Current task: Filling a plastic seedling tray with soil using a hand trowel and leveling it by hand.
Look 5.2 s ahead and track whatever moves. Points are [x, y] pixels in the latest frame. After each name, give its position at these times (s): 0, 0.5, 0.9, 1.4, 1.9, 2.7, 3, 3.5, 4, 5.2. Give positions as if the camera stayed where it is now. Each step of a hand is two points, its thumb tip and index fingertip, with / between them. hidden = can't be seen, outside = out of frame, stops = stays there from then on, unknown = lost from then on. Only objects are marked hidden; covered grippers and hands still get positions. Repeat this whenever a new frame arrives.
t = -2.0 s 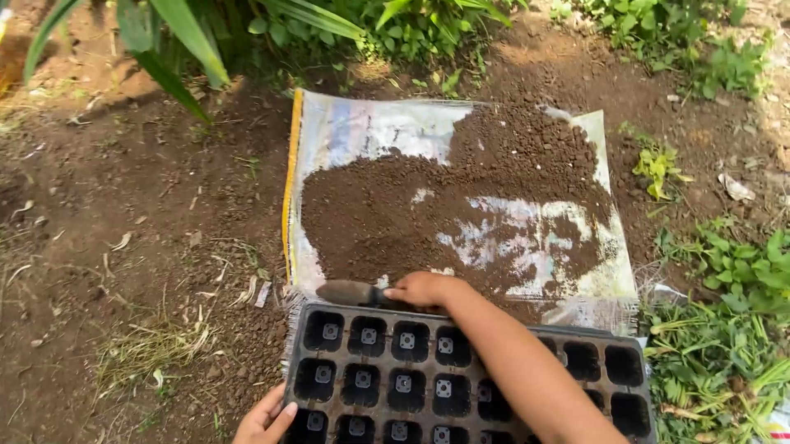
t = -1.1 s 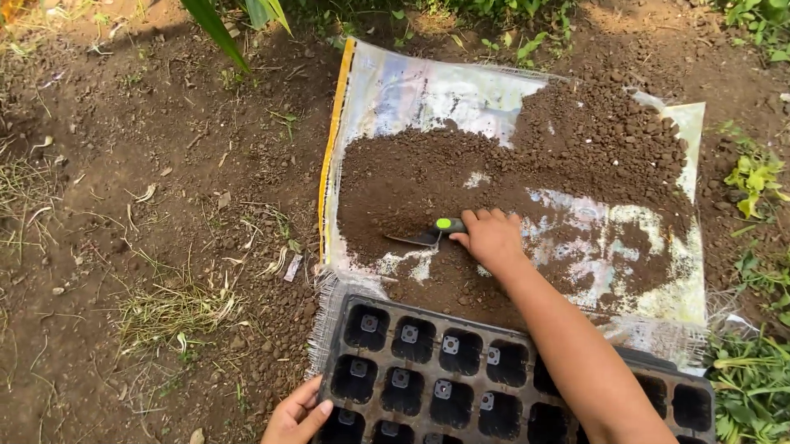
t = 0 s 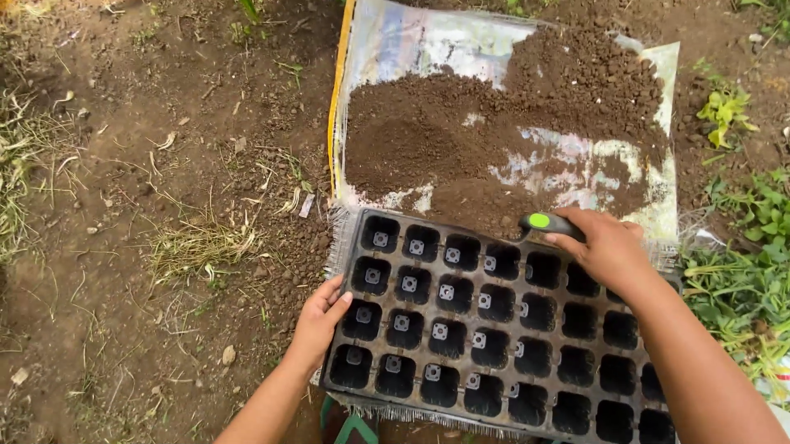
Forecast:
black and green hand trowel: [516, 218] [465, 227] [453, 233] [493, 244] [503, 253] [471, 263] [544, 219] [520, 190] [479, 161] [514, 262]
left hand: [350, 295]/[347, 273] [342, 283]/[345, 265] [372, 210]/[384, 198] [412, 221]/[424, 217] [380, 222]/[390, 204] [406, 254]/[415, 233] [419, 296]/[426, 252] [401, 298]/[417, 258] [381, 278]/[394, 248] [401, 283]/[388, 240]
right hand: [548, 236]/[552, 215] [501, 238]/[506, 211] [490, 246]/[495, 214] [534, 260]/[540, 228] [542, 271]/[550, 232] [543, 256]/[507, 229] [596, 225]/[582, 196] [547, 209]/[539, 195] [492, 182]/[494, 163] [564, 280]/[541, 248]

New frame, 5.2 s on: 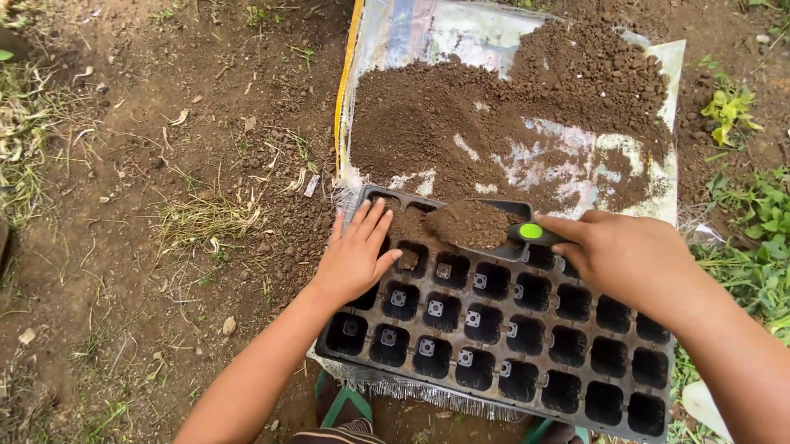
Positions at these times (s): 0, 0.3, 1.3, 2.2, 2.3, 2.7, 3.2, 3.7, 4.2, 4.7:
black and green hand trowel: [511, 229] [500, 227] [534, 219] [461, 233] [456, 224] [470, 238] [537, 167] [548, 197] [549, 203] [548, 208]
white woven sack with yellow edge: [506, 136] [506, 136] [506, 136] [506, 136] [506, 136] [506, 136] [510, 127] [518, 128] [531, 127] [526, 127]
left hand: [401, 252]/[390, 211] [413, 252]/[401, 208] [433, 244]/[419, 202] [359, 258]/[370, 244] [356, 255]/[370, 243] [343, 248]/[356, 233] [341, 162]/[328, 151] [357, 124]/[363, 124] [386, 137]/[393, 131] [370, 134]/[377, 129]
right hand: [559, 245]/[539, 217] [547, 241]/[527, 213] [610, 257]/[564, 215] [520, 264]/[484, 233] [508, 261]/[476, 224] [506, 252]/[488, 234] [560, 186]/[566, 169] [573, 210]/[582, 198] [574, 213]/[583, 205] [567, 215]/[581, 206]

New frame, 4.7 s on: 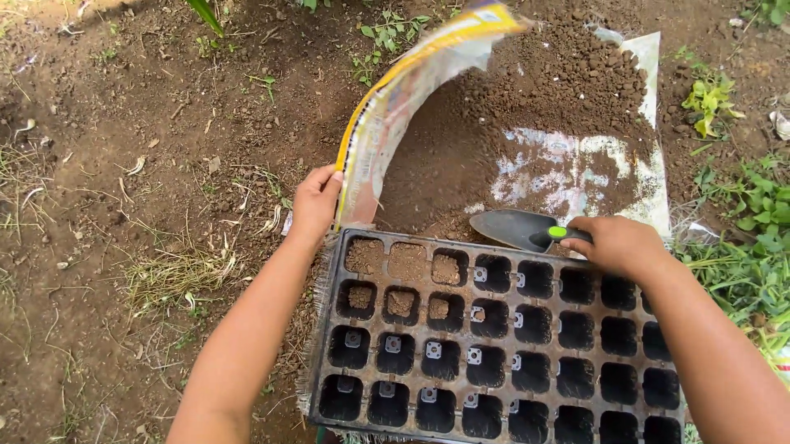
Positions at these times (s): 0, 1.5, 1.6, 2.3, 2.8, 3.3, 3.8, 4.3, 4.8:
black and green hand trowel: [539, 232] [521, 186] [535, 195] [565, 276] [585, 276] [581, 189] [509, 172] [524, 180] [560, 263]
white woven sack with yellow edge: [506, 141] [479, 138] stops
left hand: [342, 175]/[348, 167] [294, 281]/[297, 260] [299, 287]/[302, 262] [329, 309]/[321, 274] [343, 300]/[334, 265] [352, 299]/[331, 262] [354, 293]/[333, 258] [353, 294]/[330, 260] [345, 298]/[327, 264]
right hand: [560, 240]/[573, 225] [541, 204]/[534, 186] [563, 212]/[551, 191] [608, 289]/[590, 252] [661, 276]/[619, 264] [609, 203]/[605, 185] [523, 189]/[522, 171] [547, 198]/[539, 179] [604, 281]/[581, 252]

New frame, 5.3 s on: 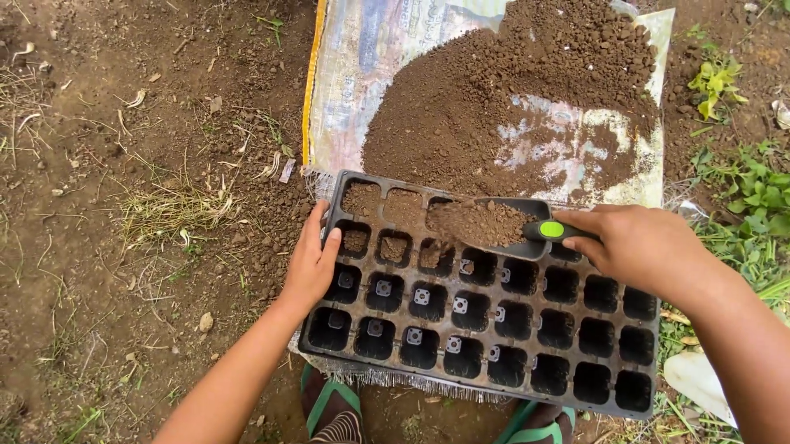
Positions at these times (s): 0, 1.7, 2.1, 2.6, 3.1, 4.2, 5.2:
black and green hand trowel: [528, 228] [575, 171] [543, 169] [490, 136] [523, 158] [471, 244] [489, 154]
left hand: [337, 230]/[322, 200] [462, 291]/[468, 236] [412, 253]/[415, 209] [366, 231]/[366, 195] [367, 238]/[363, 189] [387, 282]/[371, 227] [412, 296]/[420, 239]
right hand: [565, 244]/[556, 213] [599, 188]/[603, 173] [568, 183]/[566, 167] [509, 151]/[502, 139] [554, 172]/[540, 157] [531, 260]/[504, 249] [508, 167]/[504, 152]

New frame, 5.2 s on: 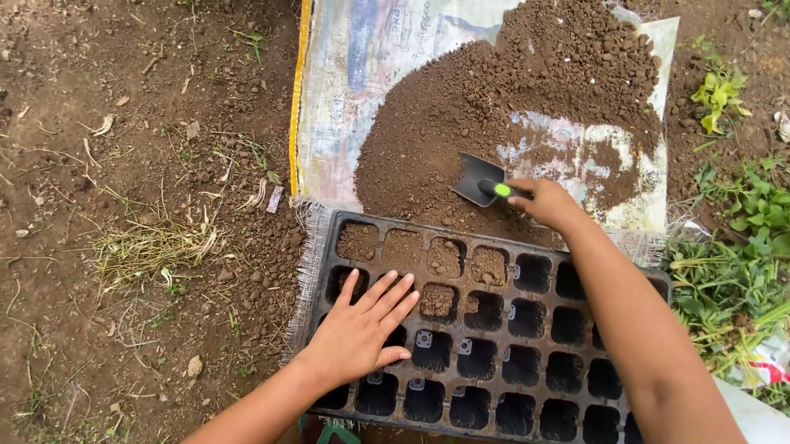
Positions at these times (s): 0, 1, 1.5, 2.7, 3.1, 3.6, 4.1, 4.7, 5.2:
black and green hand trowel: [488, 185] [456, 271] [413, 304] [531, 193] [473, 145] [501, 146] [573, 280] [540, 319] [573, 327]
left hand: [412, 355]/[419, 294] [325, 300]/[318, 258] [335, 323]/[316, 275] [416, 327]/[395, 261] [419, 325]/[398, 256] [413, 324]/[398, 257] [429, 349]/[428, 289] [443, 365]/[425, 302] [481, 376]/[475, 308]
right hand: [508, 201]/[504, 182] [506, 281]/[478, 257] [457, 302]/[438, 280] [556, 207]/[552, 192] [491, 167]/[490, 148] [525, 170]/[520, 148] [627, 297]/[597, 267] [585, 336]/[563, 304] [640, 340]/[594, 315]

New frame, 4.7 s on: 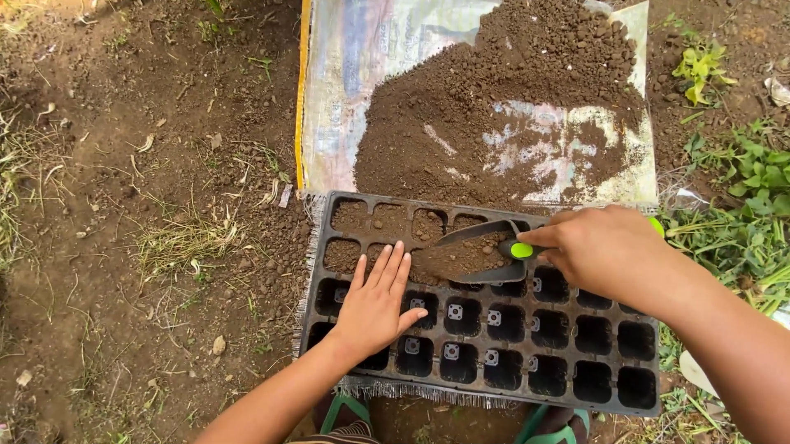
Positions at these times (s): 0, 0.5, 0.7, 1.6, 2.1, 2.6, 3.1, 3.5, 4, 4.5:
black and green hand trowel: [501, 252] [532, 257] [521, 255] [545, 189] [454, 197] [418, 190] [406, 188] [413, 187] [463, 148] [484, 153]
left hand: [428, 312]/[409, 255] [464, 322]/[455, 260] [474, 340]/[469, 276] [436, 299]/[429, 243] stops
right hand: [538, 260]/[523, 238] [588, 258]/[551, 246] [578, 268]/[557, 263] [576, 182]/[562, 178] [482, 203]/[466, 193] [439, 194]/[432, 184] [435, 197]/[425, 188] [445, 191]/[435, 183] [479, 162]/[480, 164] [497, 157]/[497, 145]

